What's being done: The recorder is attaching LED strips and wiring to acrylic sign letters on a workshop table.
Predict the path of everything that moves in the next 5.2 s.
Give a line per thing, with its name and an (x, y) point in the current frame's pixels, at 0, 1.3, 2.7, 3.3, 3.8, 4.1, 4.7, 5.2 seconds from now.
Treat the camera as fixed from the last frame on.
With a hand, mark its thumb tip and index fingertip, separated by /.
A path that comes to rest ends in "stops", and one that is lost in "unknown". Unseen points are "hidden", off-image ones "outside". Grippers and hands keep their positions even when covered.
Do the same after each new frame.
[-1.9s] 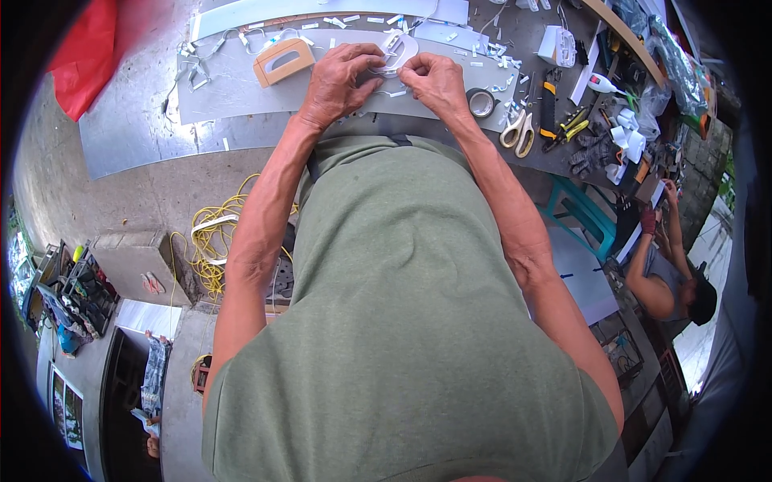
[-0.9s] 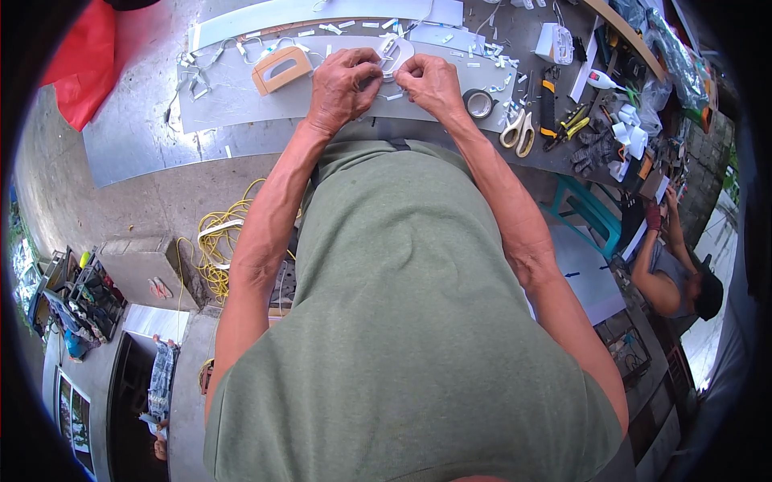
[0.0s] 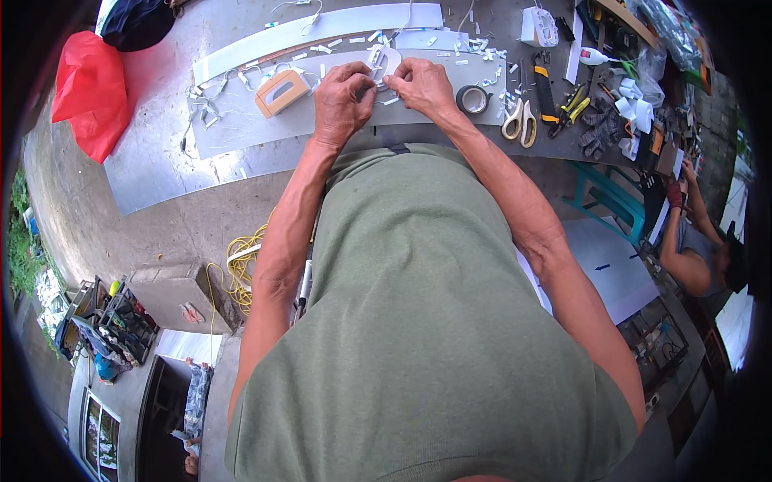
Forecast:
white acrylic letter D: (384, 64) (388, 74) (386, 72) (382, 75) (389, 81) (383, 90) stops
wired string of LED modules: (380, 86) (399, 89) (394, 83) (394, 95) (394, 108) (395, 119) (385, 119) (390, 108)
left hand: (372, 88)/(371, 84) (363, 87)/(366, 83) (388, 93)/(381, 83) (388, 96)/(387, 94) (392, 112)/(392, 105) (390, 123)/(390, 115) (355, 111)/(352, 98) (360, 106)/(368, 88)
right hand: (386, 78)/(400, 82) (414, 77)/(412, 75) (403, 90)/(405, 83) (403, 102)/(402, 94) (397, 109)/(401, 106) (399, 117)/(400, 114) (401, 124)/(403, 116) (407, 101)/(407, 95)

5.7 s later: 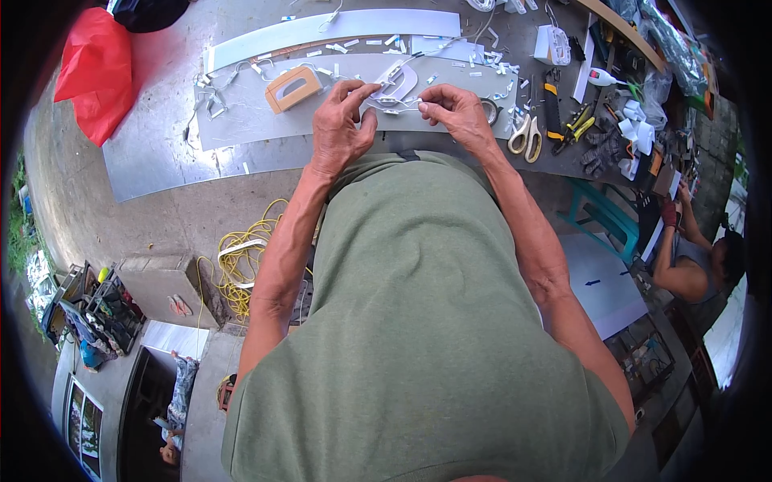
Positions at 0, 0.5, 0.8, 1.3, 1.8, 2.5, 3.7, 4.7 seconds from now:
wired string of LED modules: (409, 104) (408, 113) (409, 111) (407, 121) (404, 122) (404, 123) (401, 108) (408, 112)
left hand: (374, 110)/(381, 89) (406, 119)/(405, 103) (409, 114)/(404, 106) (403, 121)/(401, 115) (398, 121)/(395, 119) (399, 122)/(397, 120) (390, 107)/(393, 108) (374, 101)/(383, 86)
right hand: (421, 105)/(419, 100) (415, 114)/(414, 110) (413, 113)/(410, 109) (411, 120)/(408, 117) (412, 117)/(409, 115) (412, 121)/(410, 115) (403, 119)/(413, 97) (426, 99)/(424, 95)

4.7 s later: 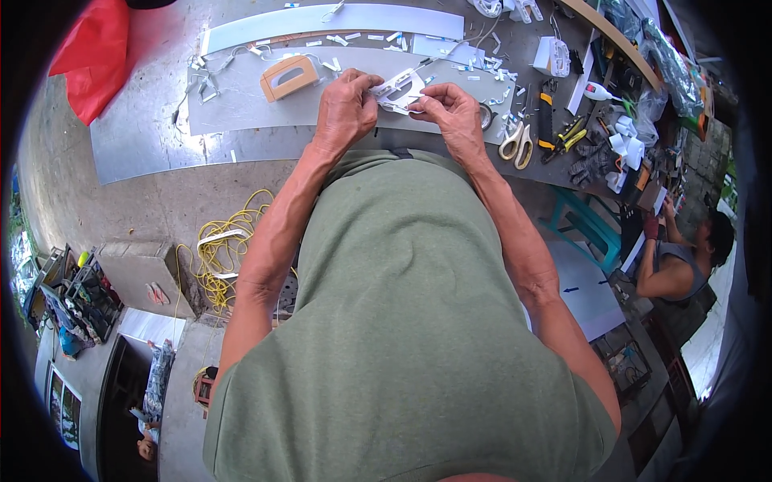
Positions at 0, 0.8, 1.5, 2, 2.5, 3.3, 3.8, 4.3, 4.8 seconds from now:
left hand: (369, 96)/(380, 81) (385, 123)/(384, 107) (401, 113)/(398, 98) (403, 111)/(400, 99) (401, 109)/(399, 100) stops

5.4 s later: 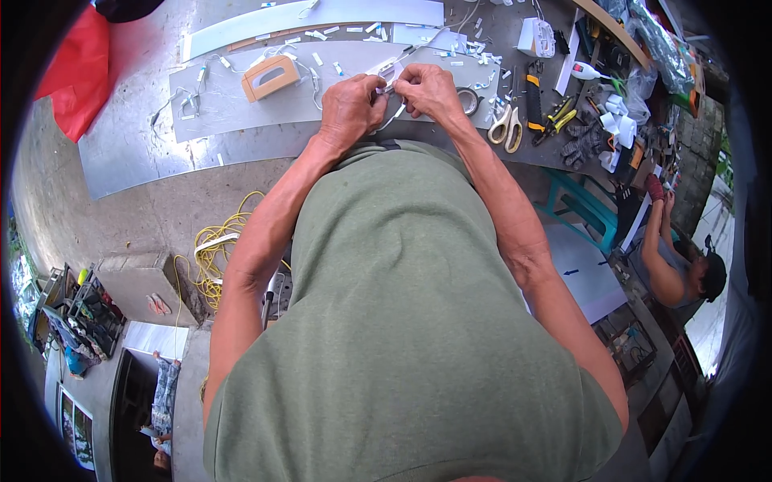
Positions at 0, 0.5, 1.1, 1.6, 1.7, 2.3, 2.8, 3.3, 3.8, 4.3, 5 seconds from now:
white acrylic letter D: (385, 75) (380, 79) (384, 79) (390, 79) (388, 79) (375, 53) stops
wired string of LED modules: (391, 90) (387, 95) (407, 90) (416, 102) (418, 102) (416, 79) (391, 76) (376, 70) (378, 54) (382, 59) (384, 57)
cream-handled scissors: (507, 122) (507, 122) (507, 122) (507, 122) (507, 122) (507, 122) (507, 122) (510, 132) (510, 131) (495, 134) (426, 106)
left hand: (384, 96)/(383, 86) (367, 106)/(371, 85) (361, 89)/(359, 78) (365, 85)/(364, 69) (364, 81)/(367, 66) (410, 108)/(405, 89) (380, 77)/(381, 81) (370, 70)/(369, 74) (368, 49)/(370, 55) (373, 61)/(374, 62) (376, 61)/(377, 61)
right hand: (398, 82)/(399, 88) (388, 85)/(400, 92) (395, 74)/(403, 97) (409, 107)/(415, 100) (417, 107)/(418, 96) (406, 88)/(413, 77) (500, 93)/(499, 88) (507, 132)/(521, 127) (504, 145)/(520, 137) (490, 159)/(486, 148) (434, 128)/(426, 134)

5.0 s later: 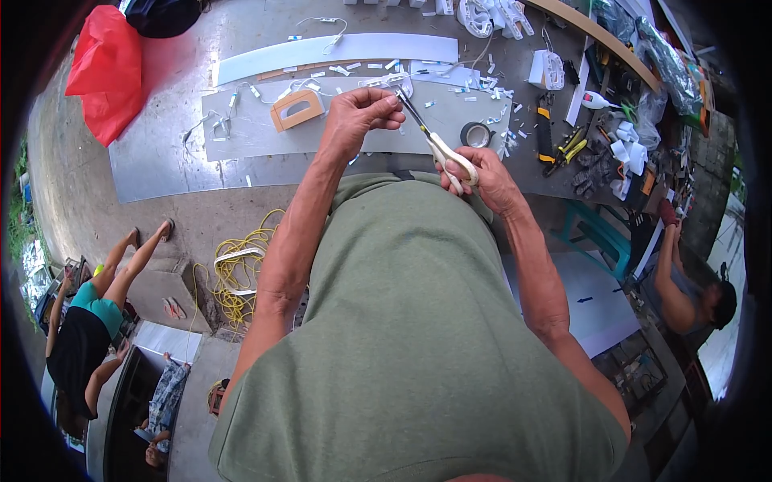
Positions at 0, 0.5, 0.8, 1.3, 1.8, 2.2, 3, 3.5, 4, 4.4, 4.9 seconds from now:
wired string of LED modules: (399, 99) (397, 100) (395, 103) (350, 140) (335, 102) stops
cream-handled scissors: (438, 145) (429, 144) (429, 146) (530, 136) stops
left hand: (394, 99)/(395, 98) (392, 100)/(394, 99) (391, 101)/(393, 102) (350, 168)/(349, 163) (361, 140)/(361, 126) (400, 101)/(394, 81) (409, 102)/(408, 100) (406, 105)/(405, 103) stops
right hand: (445, 164)/(439, 169) (434, 164)/(431, 165) (433, 168)/(432, 166) (533, 147)/(537, 140) (440, 115)/(444, 99) (404, 93)/(405, 85) (412, 93)/(411, 92) (411, 96)/(406, 95) (409, 97)/(406, 99) (409, 98)/(406, 97) (420, 97)/(422, 100)

